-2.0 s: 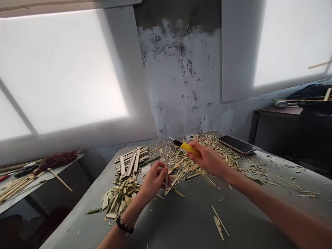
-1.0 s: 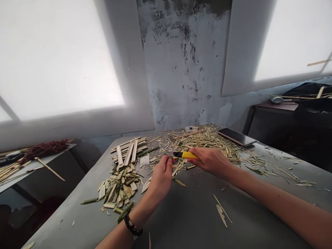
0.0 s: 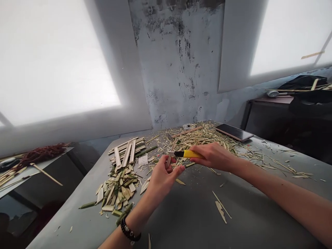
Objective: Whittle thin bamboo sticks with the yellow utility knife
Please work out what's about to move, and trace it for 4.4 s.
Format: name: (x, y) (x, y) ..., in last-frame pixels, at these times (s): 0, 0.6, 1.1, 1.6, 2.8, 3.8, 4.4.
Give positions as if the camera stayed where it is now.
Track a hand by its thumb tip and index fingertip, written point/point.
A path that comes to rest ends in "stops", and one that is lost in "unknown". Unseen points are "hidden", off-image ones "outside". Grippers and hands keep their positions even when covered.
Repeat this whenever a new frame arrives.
yellow utility knife: (188, 154) (189, 154) (190, 147) (187, 154) (200, 136) (194, 153) (230, 115)
short thin bamboo stick: (169, 162) (173, 164) (173, 157) (171, 158) (176, 150) (176, 157) (184, 156)
left hand: (183, 165)/(176, 164) (183, 170)/(176, 169) (182, 156)/(172, 164) (178, 159)/(173, 169) (178, 156)/(177, 167) (179, 158)/(178, 169) (185, 160)/(183, 171)
right hand: (191, 160)/(193, 154) (190, 159)/(194, 154) (190, 152)/(196, 147) (186, 159)/(192, 155) (200, 141)/(201, 138) (193, 155)/(196, 153) (224, 117)/(231, 120)

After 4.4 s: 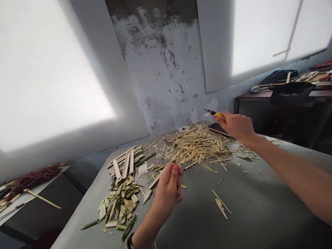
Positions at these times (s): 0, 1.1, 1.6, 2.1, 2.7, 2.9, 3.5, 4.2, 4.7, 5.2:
yellow utility knife: (218, 116) (205, 124) (198, 130) (190, 153) (216, 118) (200, 132) (192, 148) (197, 136) (191, 155) (187, 146)
short thin bamboo stick: (178, 159) (178, 161) (188, 162) (175, 156) (185, 160) (175, 157) (175, 156) (174, 158) (175, 164) (172, 154)
left hand: (179, 163)/(180, 174) (180, 165)/(183, 175) (188, 171)/(189, 183) (176, 164)/(176, 173) (187, 169)/(190, 182) (176, 162)/(179, 173) (178, 162)/(179, 175) (173, 161)/(181, 170) (175, 162)/(180, 174) (174, 157)/(174, 166)
right hand: (212, 118)/(219, 119) (204, 128)/(207, 128) (197, 135)/(203, 136) (188, 157)/(193, 154) (213, 118)/(218, 121) (197, 135)/(201, 136) (188, 150)/(195, 147) (195, 140)/(199, 140) (187, 160)/(193, 156) (181, 152)/(190, 149)

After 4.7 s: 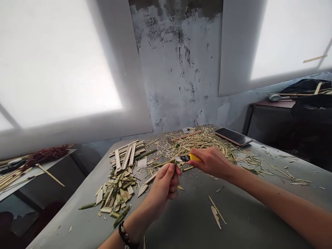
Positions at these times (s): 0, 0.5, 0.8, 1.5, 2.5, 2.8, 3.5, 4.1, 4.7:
yellow utility knife: (192, 158) (190, 148) (230, 122) (201, 140) (194, 153) (194, 154) (192, 155) (191, 154) (197, 150)
short thin bamboo stick: (175, 165) (173, 155) (191, 167) (184, 168) (177, 163) (177, 163) (173, 162) (169, 162) (172, 160)
left hand: (175, 162)/(178, 175) (175, 158)/(173, 167) (188, 175)/(191, 190) (184, 174)/(186, 189) (173, 168)/(178, 177) (172, 168)/(177, 177) (172, 166)/(176, 177) (170, 163)/(174, 174) (173, 163)/(177, 171)
right hand: (188, 162)/(194, 159) (183, 154)/(192, 152) (222, 118)/(227, 128) (197, 143)/(206, 148) (191, 155)/(197, 160) (190, 157)/(197, 160) (188, 159)/(194, 158) (188, 157)/(192, 156) (188, 151)/(187, 153)

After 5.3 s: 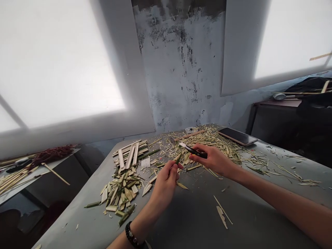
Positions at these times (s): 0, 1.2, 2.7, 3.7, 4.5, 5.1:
yellow utility knife: (196, 152) (195, 155) (197, 151) (195, 151) (199, 158) (200, 140)
left hand: (178, 163)/(182, 170) (175, 164)/(179, 171) (176, 159)/(178, 169) (179, 160)/(182, 169) (177, 164)/(182, 174) (171, 156)/(174, 160)
right hand: (190, 158)/(193, 158) (190, 160)/(192, 155) (190, 155)/(193, 154) (190, 158)/(191, 156) (192, 161)/(191, 158) (197, 145)/(196, 144)

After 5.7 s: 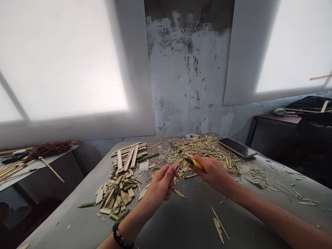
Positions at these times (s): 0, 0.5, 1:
yellow utility knife: (196, 163) (201, 165) (223, 144)
short thin bamboo stick: (177, 165) (185, 173) (197, 184)
left hand: (175, 164)/(176, 177) (185, 178)/(184, 190) (196, 189)/(196, 203)
right hand: (190, 166)/(195, 167) (199, 162)/(197, 165) (217, 145)/(221, 150)

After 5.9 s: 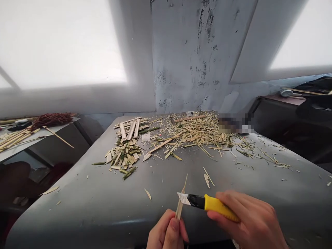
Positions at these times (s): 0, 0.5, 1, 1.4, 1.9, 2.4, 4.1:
yellow utility knife: (212, 204) (240, 148) (216, 185) (211, 190) (200, 176) (237, 168) (255, 171)
short thin bamboo stick: hidden hidden (181, 183) (183, 184) (176, 190) (181, 196) (183, 213)
right hand: (211, 214)/(221, 212) (236, 158)/(247, 165) (214, 192)/(214, 185) (207, 199)/(220, 196) (199, 170)/(215, 171) (234, 176)/(234, 179) (244, 173)/(256, 183)

